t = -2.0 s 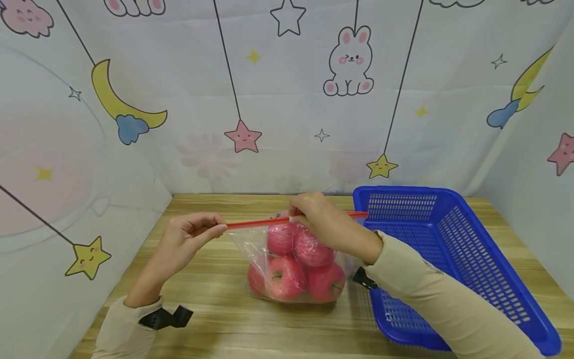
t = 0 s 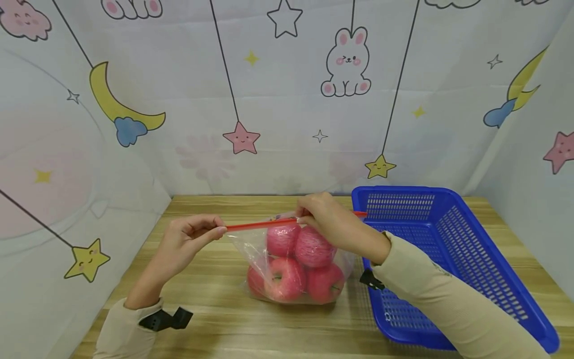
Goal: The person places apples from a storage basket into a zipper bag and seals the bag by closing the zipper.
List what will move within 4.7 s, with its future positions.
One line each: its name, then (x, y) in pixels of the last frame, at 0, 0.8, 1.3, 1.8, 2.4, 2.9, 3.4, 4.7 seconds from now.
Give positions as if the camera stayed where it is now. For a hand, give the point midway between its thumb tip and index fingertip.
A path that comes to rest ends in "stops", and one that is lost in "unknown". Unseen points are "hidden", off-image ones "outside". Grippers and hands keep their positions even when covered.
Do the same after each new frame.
right hand: (293, 221) (297, 220) (298, 221) (300, 221) (303, 221) (307, 221) (311, 222) (318, 222)

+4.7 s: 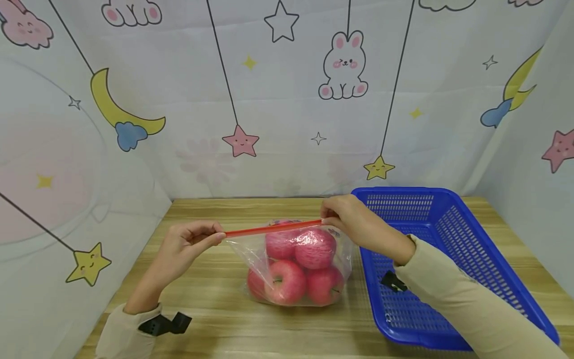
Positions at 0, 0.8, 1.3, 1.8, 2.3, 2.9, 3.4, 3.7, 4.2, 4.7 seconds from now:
right hand: (317, 223) (324, 223) (327, 221) (331, 221) (334, 222) (338, 222) (341, 221) (344, 221) (345, 222) (349, 215)

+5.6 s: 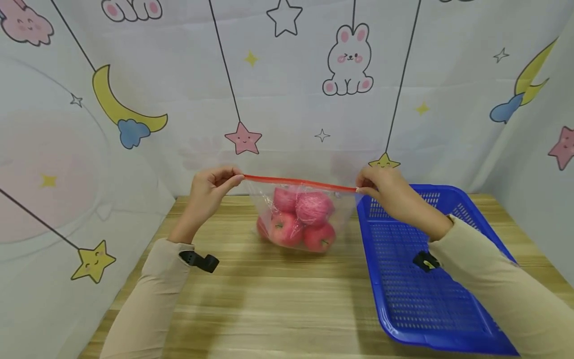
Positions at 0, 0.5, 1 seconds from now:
clear zipper bag of red apples: (299, 216) (296, 227) (293, 243)
left hand: (238, 179) (229, 205) (217, 254)
right hand: (353, 191) (354, 220) (354, 266)

